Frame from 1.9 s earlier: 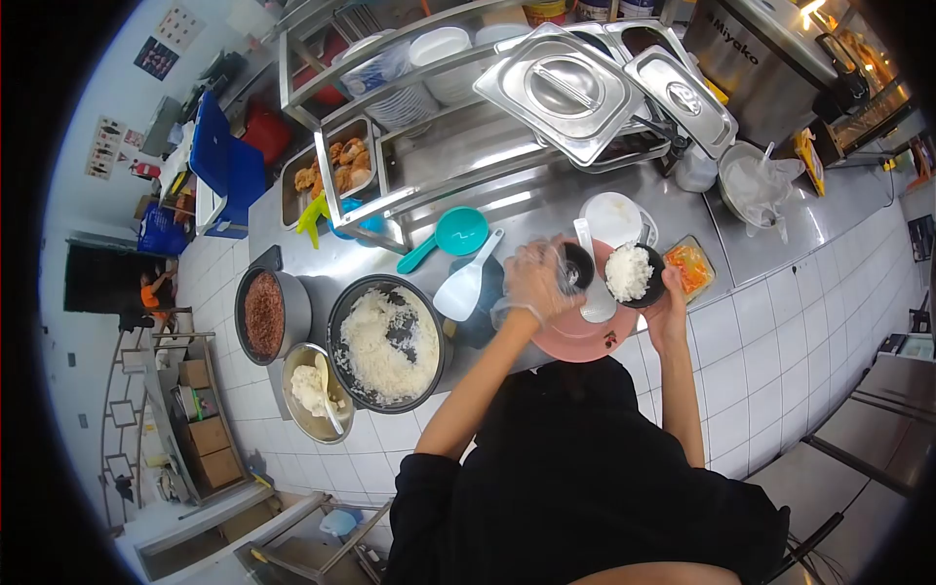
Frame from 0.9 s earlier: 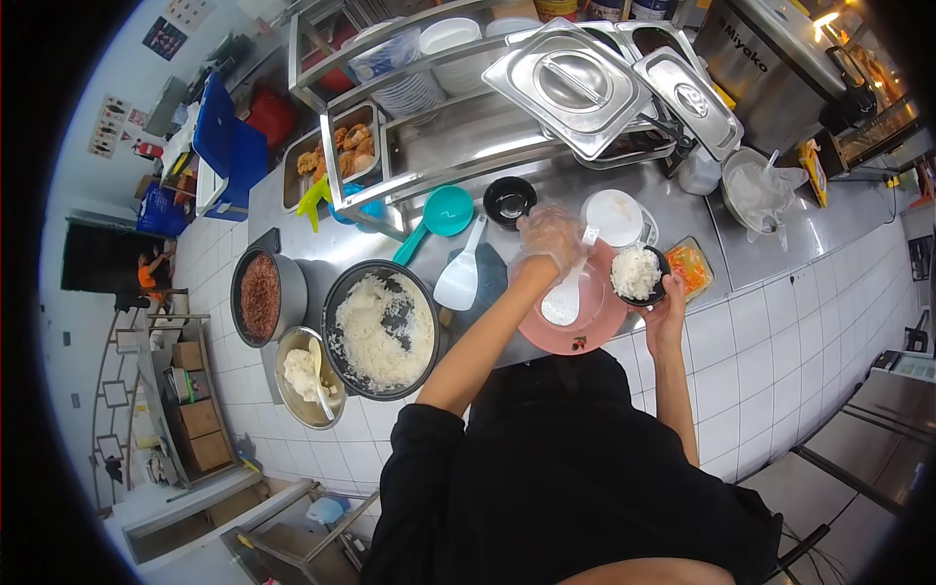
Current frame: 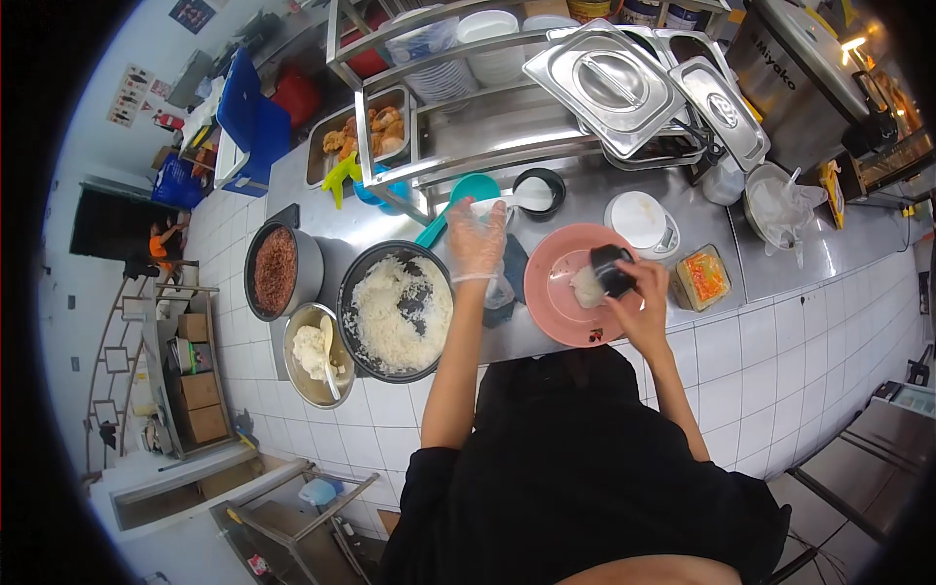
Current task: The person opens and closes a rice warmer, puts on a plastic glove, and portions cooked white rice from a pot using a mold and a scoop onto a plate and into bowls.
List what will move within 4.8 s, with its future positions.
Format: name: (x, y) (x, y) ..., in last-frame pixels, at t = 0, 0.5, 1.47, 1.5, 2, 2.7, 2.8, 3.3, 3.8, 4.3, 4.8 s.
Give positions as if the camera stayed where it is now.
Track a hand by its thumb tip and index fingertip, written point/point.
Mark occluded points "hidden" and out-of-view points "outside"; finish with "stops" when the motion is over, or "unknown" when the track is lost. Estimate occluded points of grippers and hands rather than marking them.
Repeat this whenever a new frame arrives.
small black bowl: (611, 271) (590, 236) (406, 290) (406, 290) (358, 319) (299, 357) (306, 368) (298, 277) (349, 248) stops
small white rice spoon: (519, 197) (509, 216) stops
wide white rice paddle: (497, 290) (497, 290) (497, 290) (497, 290) (500, 277) (347, 289) (344, 291) (350, 286) (384, 308) (353, 254) (394, 306)
left hand: (500, 206)/(467, 202) (293, 295)/(318, 279) (305, 347)/(309, 350) (305, 345)/(309, 349) (426, 293)/(423, 286) (284, 368)/(285, 353) (293, 379)/(297, 369) (291, 293)/(284, 263) (344, 242)/(351, 232) stops
right hand: (613, 300)/(625, 264) (577, 274)/(588, 225) (473, 252)/(482, 233) (486, 249)/(499, 228) (483, 260)/(488, 245) (340, 346)/(340, 346) (345, 354)/(341, 352) (340, 325)/(338, 329) (356, 346)/(362, 349) (326, 261)/(338, 279) (370, 329)/(365, 336)

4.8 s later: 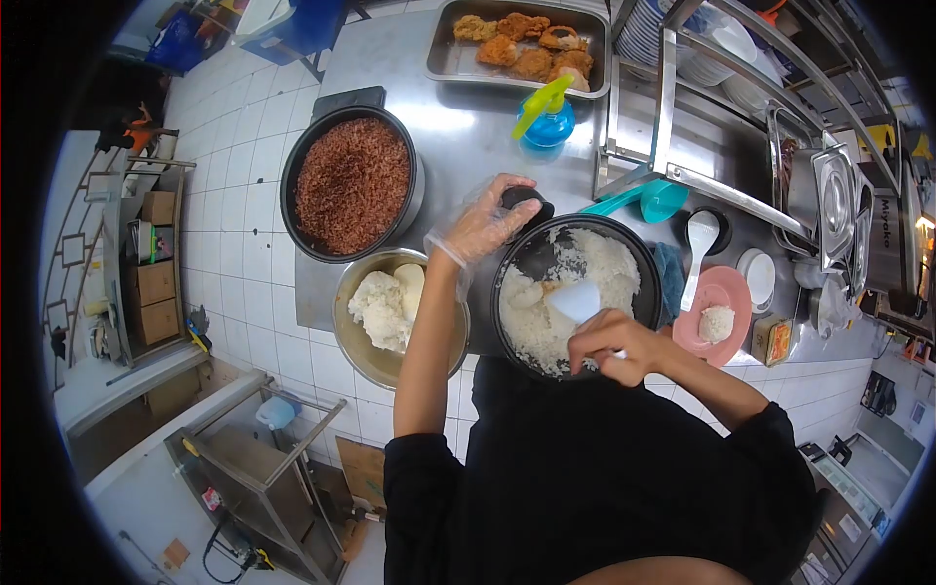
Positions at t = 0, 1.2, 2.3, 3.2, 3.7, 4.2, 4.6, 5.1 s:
small black bowl: (525, 209) (522, 209) (521, 211) (514, 215) (488, 241) (479, 254) (463, 264) (487, 267)
wide white rice paddle: (582, 307) (586, 274) (561, 278) (570, 270) (571, 305) (555, 312) (560, 311) (545, 288)
left hand: (537, 207)/(528, 187) (530, 203)/(525, 185) (526, 203)/(520, 185) (515, 191)/(508, 181) (480, 222)/(467, 209) (475, 238)/(461, 222) (443, 249)/(440, 231) (427, 260)/(475, 240)
right hand: (605, 360)/(588, 364) (638, 257)/(623, 258) (587, 291)/(591, 277) (596, 286)/(596, 276) (603, 327)/(602, 308) (589, 325)/(585, 308) (608, 324)/(599, 309) (623, 338)/(615, 321)

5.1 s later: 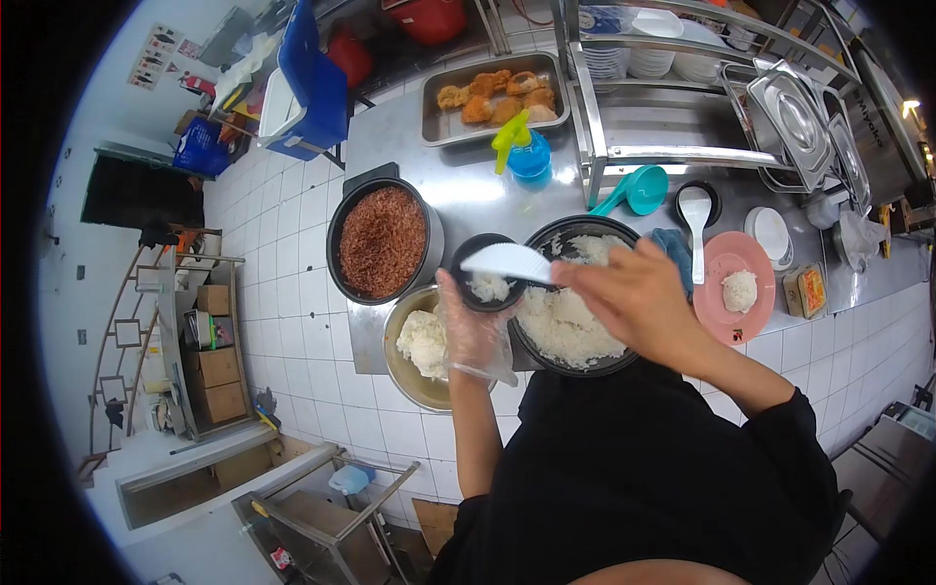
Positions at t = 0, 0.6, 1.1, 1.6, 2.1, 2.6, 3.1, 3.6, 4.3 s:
small black bowl: (488, 273) (506, 226) (498, 240) (490, 277) (521, 232) (514, 229) (512, 231) (516, 225) (507, 255)
wide white rice paddle: (518, 265) (605, 245) (608, 243) (588, 258) (606, 255) (591, 287) (599, 268) (633, 257) (615, 262)
left hand: (434, 269)/(475, 255) (469, 213)/(484, 218) (465, 236)/(470, 241) (461, 281)/(461, 276) (491, 216)/(499, 213) (485, 215)/(493, 209) (483, 219)/(491, 210) (496, 216)/(502, 199) (498, 246)/(499, 233)
right hand: (593, 289)/(575, 272) (630, 282)/(616, 264) (625, 270)/(619, 261) (620, 284)/(613, 278) (624, 298)/(605, 281) (608, 335)/(587, 321) (638, 293)/(613, 283) (646, 277)/(640, 262) (626, 261)/(611, 250)

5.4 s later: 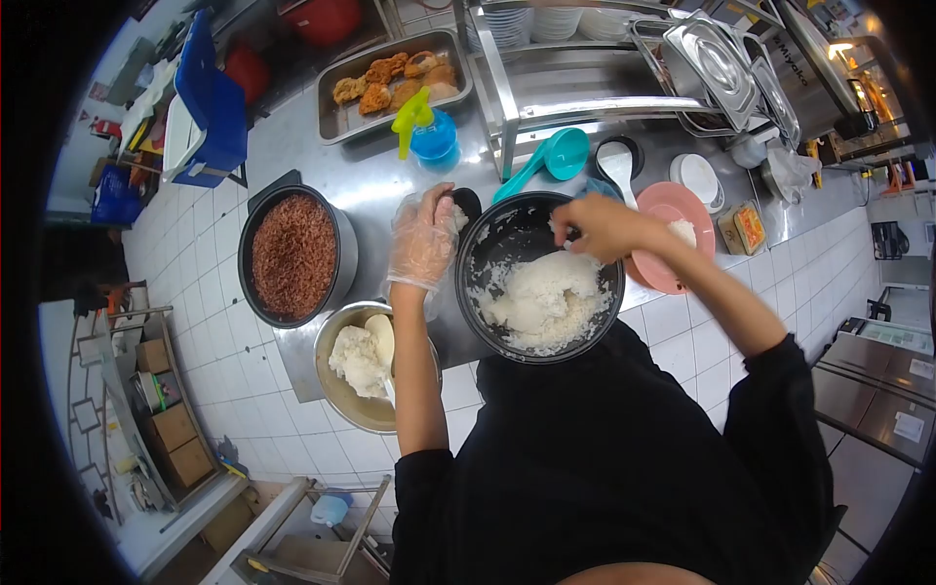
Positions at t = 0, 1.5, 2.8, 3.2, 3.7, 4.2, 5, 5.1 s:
small black bowl: (458, 214) (469, 200) (461, 207) (465, 205) (476, 203) (458, 209) (465, 186) (470, 185)
wide white rice paddle: (573, 249) (599, 279) (585, 272) (572, 304) (552, 313) (549, 304) (546, 290) (544, 293)
left hand: (448, 203)/(446, 188) (453, 179)/(462, 175) (443, 185)/(455, 180) (446, 184)/(460, 181) (472, 182)/(483, 191) (453, 180)/(454, 188) (454, 163)/(462, 165) (457, 162)/(466, 162)
right hand: (577, 247)/(569, 238) (629, 297)/(607, 297) (594, 245)/(566, 245) (585, 286)/(555, 292) (580, 290)/(552, 294) (579, 292)/(555, 291) (567, 276)/(547, 274) (567, 276)/(549, 272)

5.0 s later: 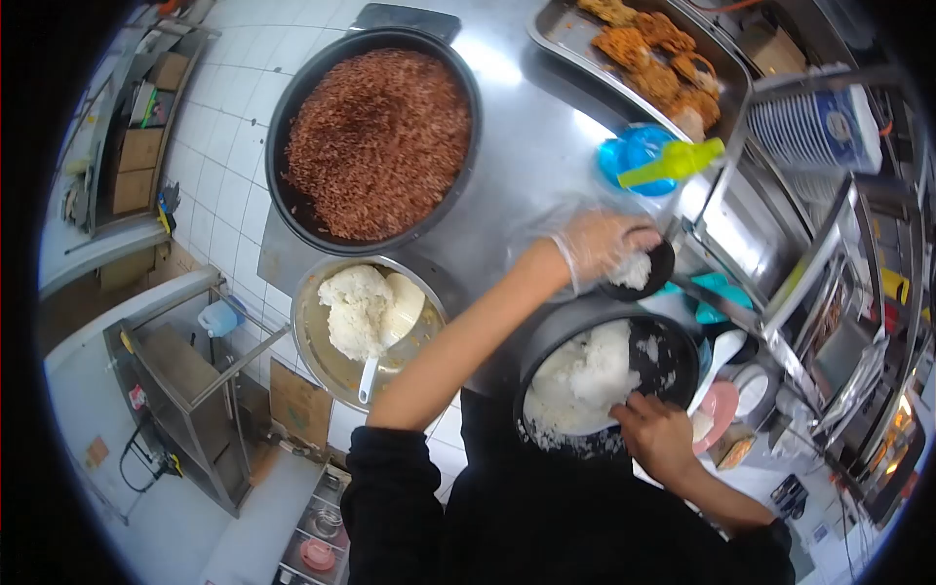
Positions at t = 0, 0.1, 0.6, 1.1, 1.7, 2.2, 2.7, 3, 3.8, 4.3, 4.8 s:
small black bowl: (638, 265) (643, 269) (648, 271) (647, 273) (644, 273) (628, 269) (622, 258) (623, 259) (636, 286) (636, 284) (647, 288)
wide white rice paddle: (603, 424) (601, 430) (612, 431) (648, 461) (620, 429) (613, 431) (636, 409) (627, 415) (612, 460) (587, 384) (619, 451)
left hand: (656, 239)/(652, 234) (661, 243)/(658, 236) (672, 249)/(656, 234) (671, 253)/(656, 226) (666, 252)/(652, 227) (642, 247)/(632, 217) (636, 236)/(628, 202) (639, 237)/(630, 198) (635, 267)/(640, 237) (639, 263)/(648, 240) (665, 273)/(665, 249)
right hand: (629, 431)/(617, 417) (630, 434)/(622, 422) (652, 433)/(653, 427) (677, 463)/(677, 456) (646, 433)/(642, 431) (645, 425)/(647, 427) (667, 398)/(671, 395) (656, 408)/(660, 400) (636, 473)/(635, 453) (582, 422)/(575, 413) (643, 453)/(641, 440)

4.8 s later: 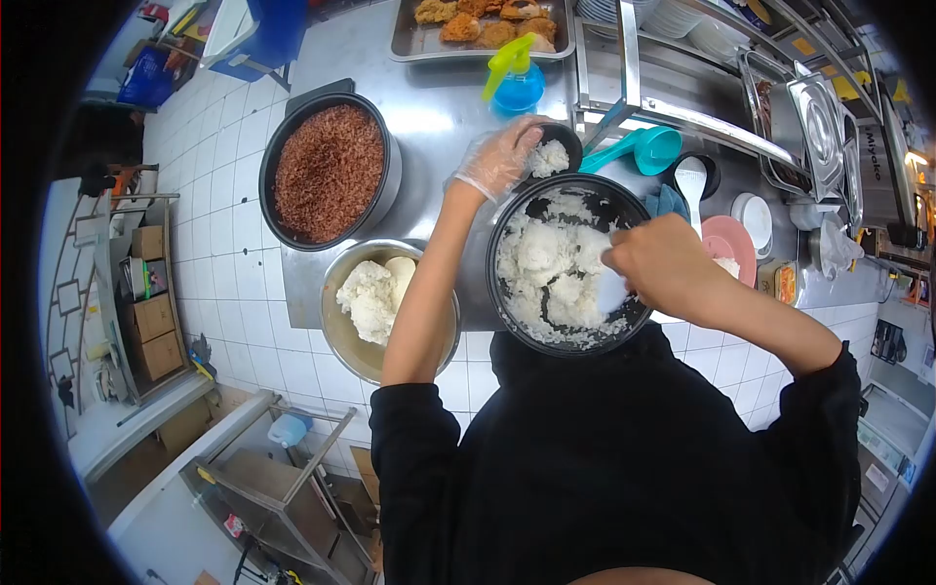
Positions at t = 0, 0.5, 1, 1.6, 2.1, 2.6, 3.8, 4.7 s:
small black bowl: (548, 154) (546, 153) (545, 153) (544, 154) (531, 157) (526, 157) (456, 150) (372, 273)
wide white rice paddle: (611, 287) (574, 289) (540, 291) (584, 264) (547, 265) (555, 275) (532, 242) (516, 234)
left hand: (543, 131)/(547, 124) (537, 134)/(540, 127) (538, 136)/(540, 128) (533, 133)/(531, 130) (514, 141)/(518, 133) (509, 144)/(515, 130) (428, 152)/(414, 134) (320, 298)/(356, 262)
right hand: (635, 278)/(622, 265) (583, 284)/(574, 280) (573, 277)/(573, 274) (609, 261)/(602, 246) (567, 269)/(555, 248) (566, 277)/(569, 255) (544, 242)/(557, 219) (524, 228)/(531, 205)

